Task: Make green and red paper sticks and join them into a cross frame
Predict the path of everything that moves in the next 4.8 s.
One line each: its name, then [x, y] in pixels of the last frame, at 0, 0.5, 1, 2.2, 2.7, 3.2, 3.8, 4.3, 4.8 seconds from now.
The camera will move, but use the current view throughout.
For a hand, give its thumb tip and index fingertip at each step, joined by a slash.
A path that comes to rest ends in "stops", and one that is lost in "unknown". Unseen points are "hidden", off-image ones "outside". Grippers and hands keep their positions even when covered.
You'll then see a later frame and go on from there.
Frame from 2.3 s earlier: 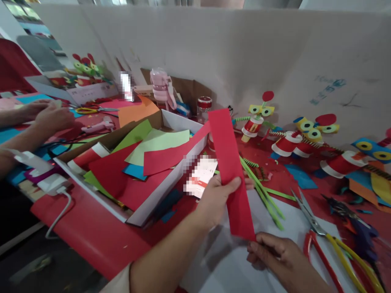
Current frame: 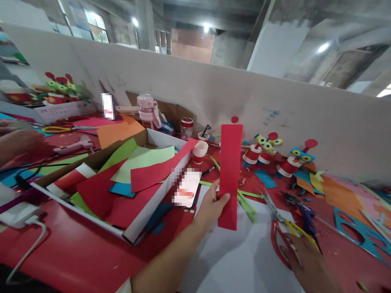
red paper strip: [230, 175] [222, 171] [219, 177] [196, 157] [197, 158] [197, 157] [206, 160] [208, 162] [211, 163]
scissors with red and yellow handles: [279, 219] [275, 217] [291, 220] [232, 229] [233, 226] [234, 225] [237, 220] [238, 220] [240, 217]
left hand: [233, 194]/[229, 181] [225, 193]/[222, 181] [218, 189]/[216, 179] [203, 162]/[198, 158] [202, 162]/[197, 158] [202, 162]/[198, 158] [211, 166]/[207, 162] unknown
right hand: [283, 242]/[278, 234] [283, 238]/[283, 228] [295, 236]/[307, 219] [253, 229]/[226, 238] [252, 226]/[227, 234] [255, 225]/[226, 232] [258, 218]/[227, 224] [260, 218]/[230, 226] [260, 217]/[232, 223]

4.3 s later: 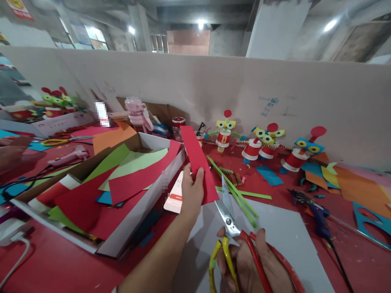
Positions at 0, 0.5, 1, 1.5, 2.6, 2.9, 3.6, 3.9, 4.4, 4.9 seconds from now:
red paper strip: [199, 163] [201, 164] [206, 167] [210, 174] [206, 173] [200, 167] [221, 216] [236, 225] [222, 190] [207, 174]
scissors with red and yellow handles: [232, 229] [234, 226] [238, 222] [236, 222] [241, 222] [242, 219] [247, 216] [254, 220] [252, 217] [248, 217]
right hand: [257, 227]/[222, 237] [258, 225]/[224, 233] [266, 223]/[229, 265] [262, 226]/[221, 234] [272, 225]/[227, 229] [269, 222]/[229, 222] [246, 240]/[232, 214] [235, 243]/[236, 214] [235, 230]/[234, 218] [234, 233]/[236, 216]

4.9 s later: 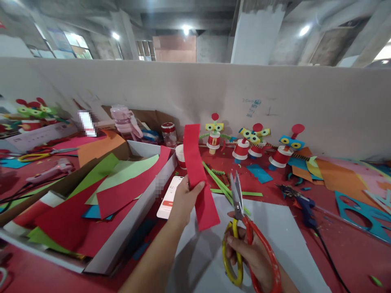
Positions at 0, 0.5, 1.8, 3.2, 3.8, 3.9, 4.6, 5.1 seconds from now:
red paper strip: [198, 177] [184, 173] [174, 172] [185, 172] [197, 176] [199, 179] [205, 184] [211, 192]
scissors with red and yellow handles: [239, 215] [233, 221] [225, 245] [222, 234] [225, 228] [225, 228] [231, 222] [235, 221]
left hand: [206, 181]/[201, 176] [189, 172]/[186, 172] [176, 169]/[172, 167] [185, 171]/[183, 171] [194, 174]/[192, 174] [197, 175]/[194, 175] [202, 178]/[198, 175] [207, 183]/[203, 179]
right hand: [226, 232]/[229, 216] [240, 231]/[222, 223] [239, 241]/[212, 255] [245, 229]/[210, 241] [245, 226]/[210, 246] [246, 223]/[211, 248] [256, 218]/[220, 256] [258, 216]/[221, 240]

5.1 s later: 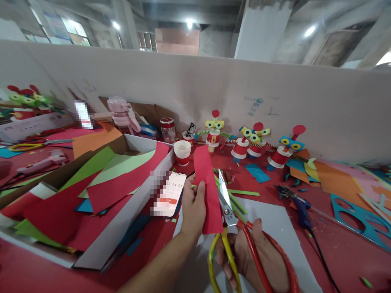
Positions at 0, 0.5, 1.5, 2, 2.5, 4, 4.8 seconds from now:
red paper strip: [208, 190] [207, 184] [204, 194] [213, 205] [213, 211] [210, 221] [206, 222]
scissors with red and yellow handles: [231, 220] [230, 221] [227, 222] [229, 220] [231, 219] [243, 218] [257, 214]
left hand: [204, 181]/[201, 177] [205, 180]/[200, 174] [203, 176]/[202, 179] [213, 185]/[213, 184] [210, 181]/[209, 182] [207, 182]/[204, 184] [212, 189]/[207, 191]
right hand: [255, 217]/[216, 239] [263, 219]/[224, 249] [255, 219]/[217, 225] unknown

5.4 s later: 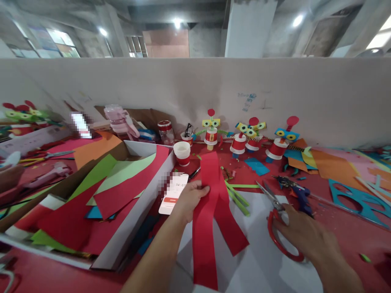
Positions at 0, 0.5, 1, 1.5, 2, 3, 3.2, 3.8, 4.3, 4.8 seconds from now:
red paper strip: [205, 218] [206, 193] [174, 171] [240, 220] [213, 242] [218, 229] [203, 235] [205, 234] [207, 261] [208, 260]
red paper strip: [228, 218] [224, 173] [183, 169] [177, 175] stops
scissors with red and yellow handles: [280, 210] [275, 203] [278, 206] stops
left hand: [216, 186]/[214, 186] [187, 166]/[184, 165] [164, 167]/[159, 163] [230, 224]/[235, 221] [220, 221]/[222, 210] [218, 249]/[230, 219] [223, 252]/[228, 226] [231, 262]/[231, 251] [236, 283]/[234, 278] [226, 272]/[221, 270]
right hand: [277, 214]/[281, 214] [271, 207]/[268, 198] [256, 205]/[256, 200] [245, 226]/[238, 209] [257, 229]/[233, 216] [255, 231]/[234, 217] [252, 244]/[235, 226] [249, 253]/[237, 247] [254, 276]/[250, 282] [257, 270]/[259, 272]

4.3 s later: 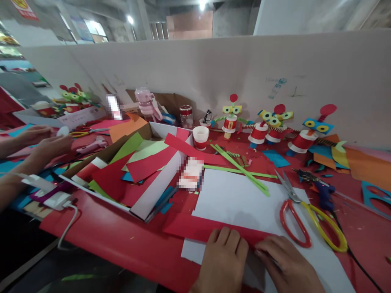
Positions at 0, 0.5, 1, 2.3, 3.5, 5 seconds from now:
red paper strip: [217, 230] [218, 231] [210, 227] [215, 231] [218, 232] [228, 229]
left hand: [243, 253]/[241, 249] [234, 243]/[230, 241] [238, 240]/[237, 242] [236, 238]/[235, 244] [166, 224]/[167, 227] [252, 248]/[255, 248]
right hand: [261, 249]/[256, 255] [264, 246]/[266, 249] [261, 244]/[264, 247] [245, 281]/[242, 246] [235, 283]/[237, 243] [293, 262]/[285, 244]

